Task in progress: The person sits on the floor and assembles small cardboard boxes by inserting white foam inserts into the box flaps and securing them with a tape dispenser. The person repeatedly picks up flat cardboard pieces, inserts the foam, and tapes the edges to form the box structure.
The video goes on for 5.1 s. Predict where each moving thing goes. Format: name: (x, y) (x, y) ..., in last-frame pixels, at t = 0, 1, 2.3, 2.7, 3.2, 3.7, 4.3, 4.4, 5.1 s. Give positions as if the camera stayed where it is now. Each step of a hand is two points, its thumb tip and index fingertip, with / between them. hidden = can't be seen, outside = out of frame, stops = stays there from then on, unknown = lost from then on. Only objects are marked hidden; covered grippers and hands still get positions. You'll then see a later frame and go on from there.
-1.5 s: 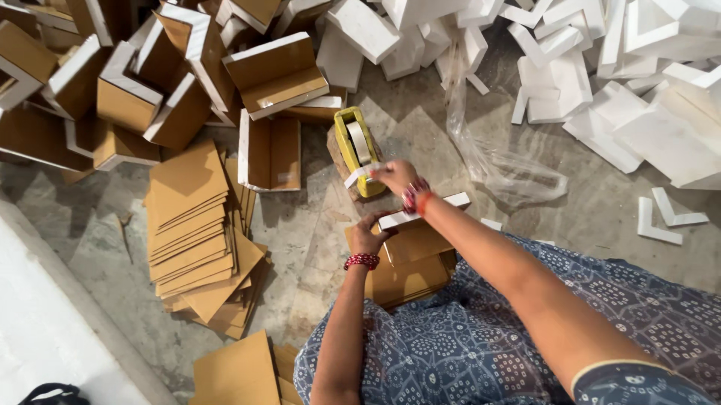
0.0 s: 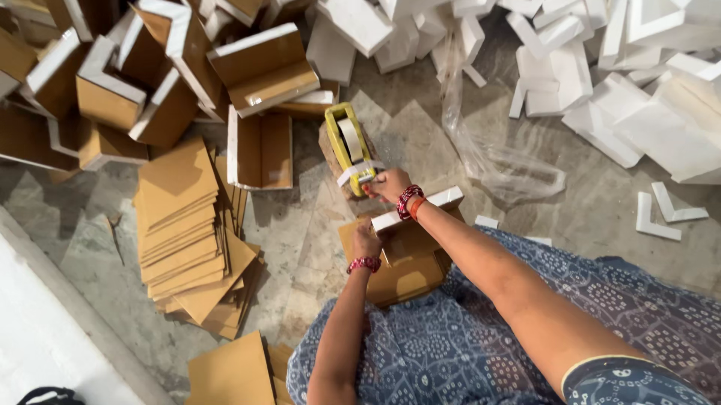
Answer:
white L-shaped foam insert: (671, 133) (671, 133) (671, 133) (660, 166) (577, 185) (446, 234) (412, 248) (410, 249) (412, 243)
creased brown cardboard sheet: (401, 273) (401, 273) (401, 273) (401, 273) (401, 273) (392, 226) (394, 218) (394, 218) (394, 232)
left hand: (382, 229)/(376, 223) (391, 233)/(378, 229) (371, 269)/(344, 217) (367, 263)/(338, 211) (384, 236)/(355, 215) (357, 224)/(351, 210) (360, 220)/(354, 208) (360, 219)/(354, 207) (385, 243)/(383, 229)
right hand: (366, 187)/(369, 192) (405, 218)/(398, 207) (625, 107)/(612, 94) (572, 159)/(576, 150) (589, 191)/(607, 163) (464, 212)/(449, 207) (415, 234)/(405, 233) (415, 235)/(403, 232) (405, 220)/(393, 213)

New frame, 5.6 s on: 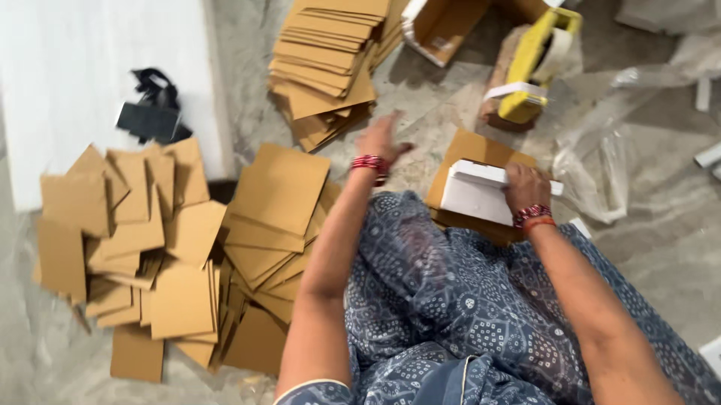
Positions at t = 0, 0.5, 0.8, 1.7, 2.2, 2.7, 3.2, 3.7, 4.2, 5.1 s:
bunch of brown cardboard sheets: (324, 51) (324, 51) (324, 51) outside (463, 1) (665, 211) (645, 237) stops
left hand: (412, 151)/(396, 117) (342, 145)/(313, 118) (363, 93)/(331, 57) (305, 42)/(301, 37) (397, 1)/outside (620, 184)/(617, 178) (584, 249)/(578, 251) (506, 256)/(504, 242) (440, 224)/(436, 198) (314, 127)/(271, 131)
right hand: (506, 186)/(509, 173) (507, 180)/(508, 167) (505, 177)/(501, 171) (503, 182)/(506, 173) (501, 180)/(499, 179) (474, 182)/(479, 171) (485, 177)/(484, 172) (500, 169)/(499, 169) (505, 171)/(505, 164) (495, 180)/(498, 162)

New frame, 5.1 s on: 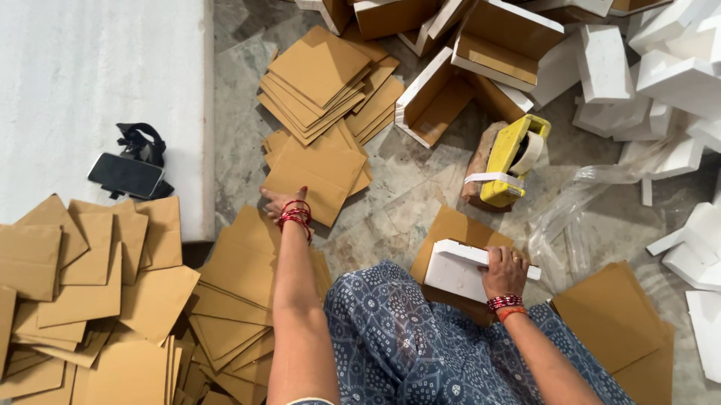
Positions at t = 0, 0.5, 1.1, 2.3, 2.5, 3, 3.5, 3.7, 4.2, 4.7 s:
bunch of creased brown cardboard sheets: (318, 174) (321, 170) (325, 221) (305, 234) (297, 240) stops
left hand: (307, 190)/(260, 189) (298, 194)/(293, 193) (277, 260)/(276, 244) (293, 298)/(311, 277) (280, 282)/(289, 264) (427, 269)/(444, 254) (472, 252)/(468, 248) (474, 268)/(468, 254) (362, 148)/(349, 128) (326, 127)/(326, 105)
right hand: (484, 267)/(489, 250) (482, 268)/(488, 251) (483, 265)/(493, 251) (483, 267)/(493, 250) (485, 267)/(495, 250) (497, 271)/(500, 259) (481, 273)/(490, 260) (479, 272)/(487, 259) (489, 261)/(491, 250) (487, 251)/(487, 241)

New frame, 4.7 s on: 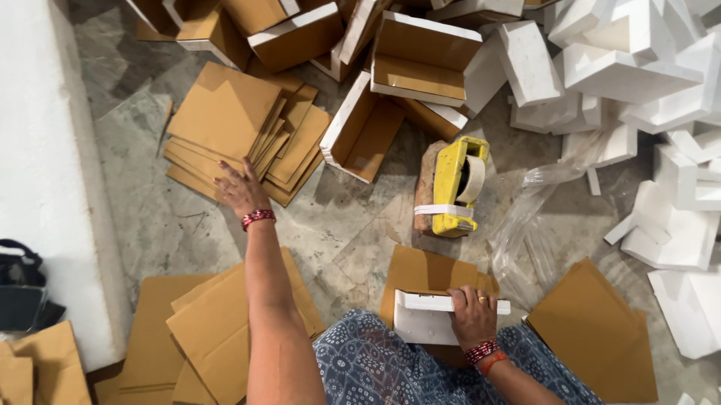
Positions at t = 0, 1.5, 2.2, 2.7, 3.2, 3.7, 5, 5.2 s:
white L-shaped foam insert: (442, 316) (447, 325) (445, 330) (441, 323) (441, 323) (442, 335) (458, 321) (457, 323)
bunch of large brown cardboard sheets: (223, 124) (190, 243) stops
bunch of small brown cardboard sheets: (295, 137) (295, 137) (284, 124) (269, 124) (233, 116) (250, 157) (590, 283) (590, 283)
left hand: (248, 183)/(242, 158) (318, 188)/(278, 161) (308, 165)/(280, 111) (296, 144)/(287, 110) (254, 116)/(254, 97) (257, 164)/(256, 149) (423, 321)/(438, 281) (431, 304)/(443, 288)
right hand: (453, 301)/(451, 290) (459, 315)/(463, 302) (452, 321)/(458, 306) (449, 317)/(453, 298) (453, 325)/(450, 298) (463, 326)/(457, 312) (455, 298)/(455, 292) (454, 301)/(453, 289)

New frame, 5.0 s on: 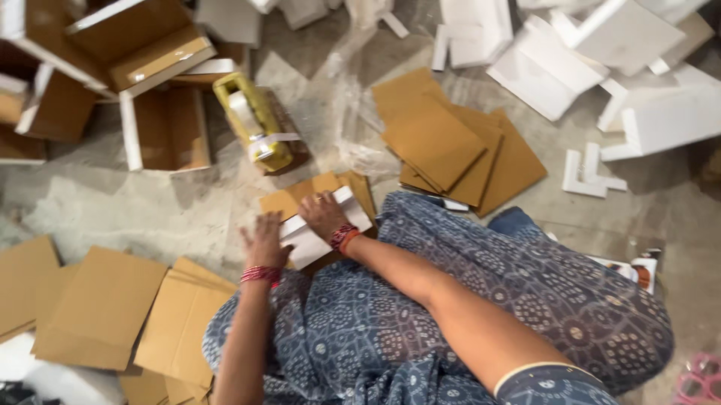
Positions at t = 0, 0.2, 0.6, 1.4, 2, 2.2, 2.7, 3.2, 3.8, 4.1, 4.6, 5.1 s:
white L-shaped foam insert: (321, 227) (318, 229) (320, 219) (315, 212) (304, 202) (300, 203) (301, 207) (307, 201) (297, 200) (294, 204) (288, 217) (283, 206)
small brown cardboard liner sheet: (434, 141) (434, 141) (442, 133) (362, 222) (310, 232) (306, 226) (306, 230) (304, 236) (297, 237) (291, 244) (285, 253) (273, 237)
left hand: (293, 247)/(279, 210) (290, 230)/(287, 212) (297, 223)/(292, 204) (295, 217)/(290, 199) (299, 219)/(289, 196) (290, 213)/(286, 197) (300, 210)/(296, 194) (303, 202)/(301, 193) (307, 190)/(308, 184) (303, 191)/(306, 189) (292, 197)/(293, 186) (292, 200)/(294, 193)
right hand: (305, 212)/(303, 208) (300, 215)/(292, 208) (425, 151)/(436, 111) (389, 192)/(379, 184) (316, 209)/(311, 206) (316, 196)/(304, 175) (337, 185)/(317, 182) (318, 195)/(311, 167) (324, 175)/(311, 166) (276, 125)/(286, 126) (277, 140)/(280, 139) (331, 202)/(332, 201)

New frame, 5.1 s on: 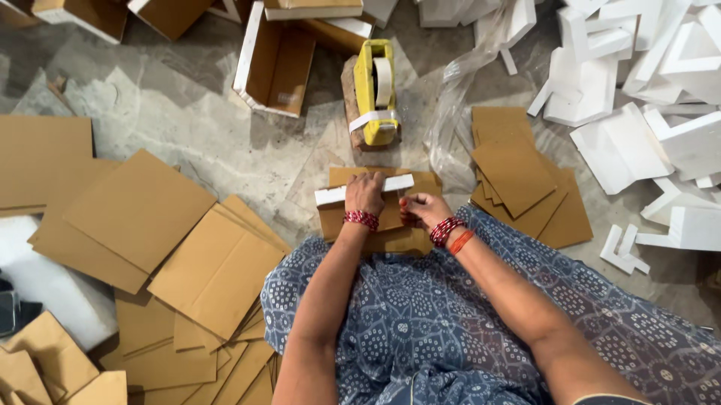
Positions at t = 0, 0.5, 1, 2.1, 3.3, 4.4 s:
white L-shaped foam insert: (364, 190) (365, 192) (363, 200) (379, 176) (422, 182) (435, 189)
small brown cardboard liner sheet: (363, 217) (367, 219) (366, 223) (375, 207) (422, 206) (433, 211)
left hand: (375, 187)/(379, 182) (378, 192)/(384, 183) (379, 203)/(383, 187) (356, 185)/(360, 172) (385, 194)/(388, 174) (390, 197)/(395, 188)
right hand: (406, 202)/(404, 202) (400, 194)/(408, 189) (389, 147)/(386, 150) (411, 179)/(409, 167) (390, 203)/(387, 207) (397, 151)/(397, 153)

